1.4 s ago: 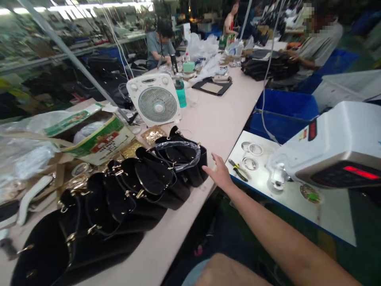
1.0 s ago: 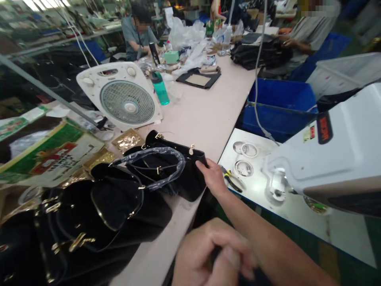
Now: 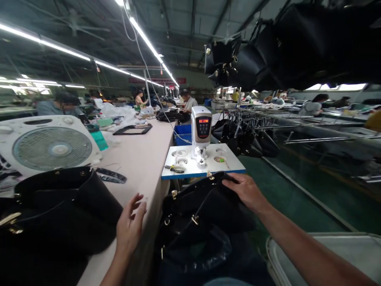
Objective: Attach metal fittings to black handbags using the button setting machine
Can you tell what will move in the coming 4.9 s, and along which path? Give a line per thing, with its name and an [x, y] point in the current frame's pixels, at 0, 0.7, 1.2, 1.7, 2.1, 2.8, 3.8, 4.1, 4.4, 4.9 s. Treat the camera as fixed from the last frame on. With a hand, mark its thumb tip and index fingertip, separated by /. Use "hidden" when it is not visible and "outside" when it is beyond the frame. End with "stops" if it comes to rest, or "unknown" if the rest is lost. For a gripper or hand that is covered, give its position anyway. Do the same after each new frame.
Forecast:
black handbag with gold fittings: [202, 218] [210, 214] [201, 223] [215, 215] [216, 211] [213, 205] [222, 227] [223, 223] [220, 221] [225, 217]
left hand: [143, 203]/[139, 195] [195, 196]/[197, 195] [189, 207]/[187, 206] [196, 202]/[189, 179] [202, 195]/[199, 181] [206, 192]/[211, 193] [223, 194]/[220, 203] [224, 193]/[221, 200] [224, 192]/[219, 199] [220, 199]/[219, 195]
right hand: [222, 181]/[219, 176] [218, 202]/[223, 178] [211, 209]/[207, 199] [205, 183]/[196, 183] [209, 184]/[202, 186] [221, 192]/[215, 194] [230, 209]/[221, 202] [226, 209]/[222, 200] [221, 206]/[222, 200] [229, 201]/[226, 201]

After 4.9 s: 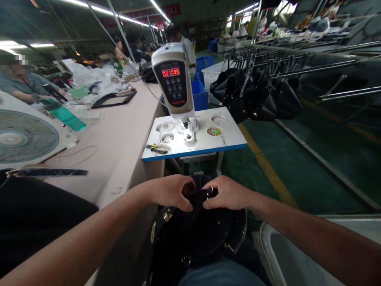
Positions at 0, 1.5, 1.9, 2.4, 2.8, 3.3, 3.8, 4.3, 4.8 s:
black handbag with gold fittings: [198, 232] [233, 222] [213, 208] [168, 188] [166, 193] [188, 200] [184, 221] [172, 221] [179, 179]
left hand: [192, 208]/[196, 195] [236, 195]/[236, 178] [215, 180]/[219, 166] [180, 173]/[195, 167] [175, 183]/[190, 180] [192, 181]/[200, 170] [191, 197]/[198, 189] [181, 186]/[188, 176] [178, 146]/[182, 150]
right hand: [206, 207]/[204, 204] [241, 194]/[238, 185] [221, 182]/[217, 170] [187, 179]/[189, 176] [182, 186]/[179, 182] [194, 170]/[194, 171] [193, 184]/[194, 185] [180, 171]/[182, 170] [177, 140]/[181, 141]

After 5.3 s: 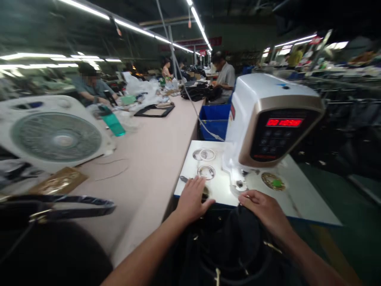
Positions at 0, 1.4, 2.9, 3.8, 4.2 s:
black handbag with gold fittings: [232, 250] [220, 233] [247, 245] outside hidden
yellow and black pliers: [196, 188] hidden hidden [88, 215] [88, 215]
left hand: [215, 199]/[210, 181] [124, 189]/[125, 184] [245, 202]/[244, 204] outside/[254, 278] unknown
right hand: [239, 197]/[240, 199] [247, 210]/[246, 209] [251, 206]/[243, 203] outside unknown

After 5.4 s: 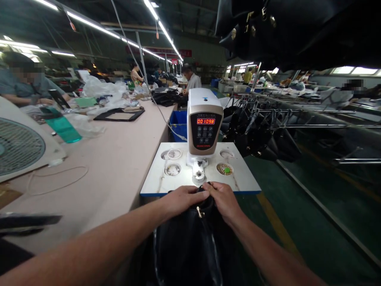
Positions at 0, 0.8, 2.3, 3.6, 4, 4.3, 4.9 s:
black handbag with gold fittings: [193, 242] [198, 218] [205, 209] [203, 205] stops
left hand: [210, 193]/[208, 200] [207, 183]/[203, 186] [200, 175]/[196, 178] stops
right hand: [204, 183]/[203, 194] [203, 172]/[207, 182] [201, 169]/[206, 176] [201, 170]/[203, 172] stops

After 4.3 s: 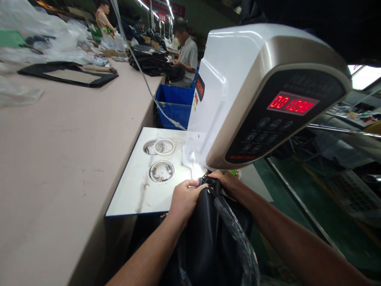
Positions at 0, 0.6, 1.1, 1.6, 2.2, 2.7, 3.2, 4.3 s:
black handbag with gold fittings: [212, 237] [212, 236] [208, 239] [209, 237] [208, 237] [207, 239] outside outside
left hand: [208, 186]/[202, 186] [208, 186]/[201, 186] [211, 193]/[204, 191] [207, 187]/[201, 188] [206, 188]/[200, 188] [207, 189]/[201, 189] outside/[237, 266] outside
right hand: [208, 174]/[208, 177] [208, 175]/[209, 177] [208, 177]/[212, 183] [206, 174]/[205, 174] [207, 174]/[206, 176] [207, 175]/[210, 179] [244, 249]/[242, 251] outside

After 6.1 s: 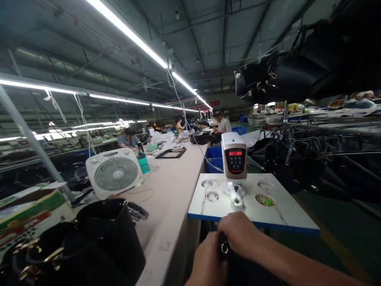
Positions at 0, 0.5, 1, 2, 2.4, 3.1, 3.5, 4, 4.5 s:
black handbag with gold fittings: [238, 266] [249, 263] [247, 263] outside outside outside outside outside outside
left hand: [223, 258]/[225, 237] [219, 242]/[225, 232] [222, 279]/[224, 284] [210, 244]/[206, 232] [215, 267]/[225, 258] [226, 257]/[233, 254] [234, 261]/[239, 262] [250, 278]/[234, 254] [243, 283]/[236, 279]
right hand: [227, 236]/[225, 239] [228, 239]/[225, 234] [249, 279]/[239, 264] [222, 256]/[219, 255] [221, 254]/[219, 253] [249, 278]/[232, 251] [251, 254]/[234, 247] [259, 266]/[239, 251] [255, 277]/[234, 252]

